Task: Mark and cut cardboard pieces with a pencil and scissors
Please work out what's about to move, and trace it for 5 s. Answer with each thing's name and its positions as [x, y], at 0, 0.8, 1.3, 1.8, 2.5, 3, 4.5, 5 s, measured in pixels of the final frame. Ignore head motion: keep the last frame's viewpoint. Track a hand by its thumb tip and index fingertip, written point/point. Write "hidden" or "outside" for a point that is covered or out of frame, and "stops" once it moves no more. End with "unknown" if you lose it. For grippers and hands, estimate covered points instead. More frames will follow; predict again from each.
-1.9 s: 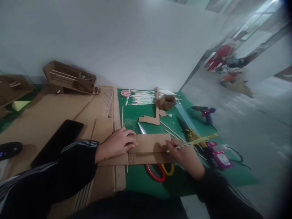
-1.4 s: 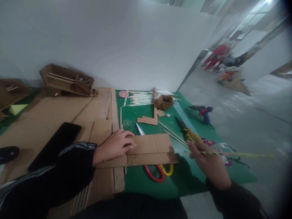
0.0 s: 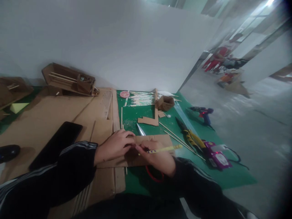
yellow patterned pencil: [161, 150] [157, 148] [190, 147] [193, 146] [200, 147] [199, 146] [176, 160] [176, 161]
right hand: [137, 146]/[142, 155] [134, 146]/[140, 154] [163, 144]/[168, 153] [166, 143]/[173, 153] [172, 142]/[180, 153] [171, 143]/[180, 153] [162, 156]/[160, 137] [161, 155]/[160, 138]

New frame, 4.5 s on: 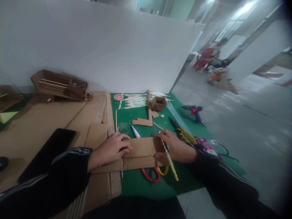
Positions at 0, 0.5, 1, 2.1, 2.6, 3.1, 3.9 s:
yellow patterned pencil: [169, 158] [170, 159] [171, 160] [166, 164] [165, 141] [158, 140] [155, 150]
large L-shaped cardboard sheet: [124, 163] [124, 163] [124, 163] [124, 167] [119, 145] [127, 148] [129, 145]
small rectangular cardboard piece: [143, 147] [143, 147] [143, 147] [141, 150] [128, 107] [115, 109] [119, 113]
left hand: [128, 148]/[130, 150] [129, 149]/[130, 148] [129, 149]/[129, 148] [129, 152]/[131, 142] [121, 119]/[122, 114] [118, 124]/[115, 118] [117, 127]/[113, 120]
right hand: [156, 155]/[154, 137] [156, 154]/[154, 138] [157, 155]/[154, 138] [155, 167]/[149, 138] [153, 133]/[160, 116] [139, 133]/[136, 125] [141, 139]/[137, 131]

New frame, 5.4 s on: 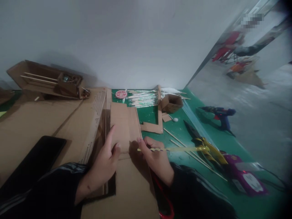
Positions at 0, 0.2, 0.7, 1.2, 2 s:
yellow patterned pencil: [172, 149] [173, 149] [172, 149] [171, 149] [176, 156]
large L-shaped cardboard sheet: [131, 168] [131, 168] [131, 168] [131, 168] [135, 156]
small rectangular cardboard piece: [120, 128] [120, 128] [120, 127] [112, 123] [96, 114]
right hand: [138, 139]/[145, 153] [139, 140]/[147, 154] [138, 142]/[146, 155] [137, 144]/[146, 157] [174, 160]/[169, 155]

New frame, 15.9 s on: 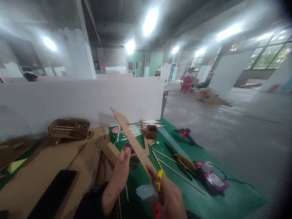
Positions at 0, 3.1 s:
red and yellow handled scissors: [157, 186] [150, 194]
large L-shaped cardboard sheet: [133, 143] [125, 122]
left hand: [129, 147]/[133, 150] [122, 139]/[125, 137]
right hand: [154, 189]/[146, 171] [148, 211]/[145, 194]

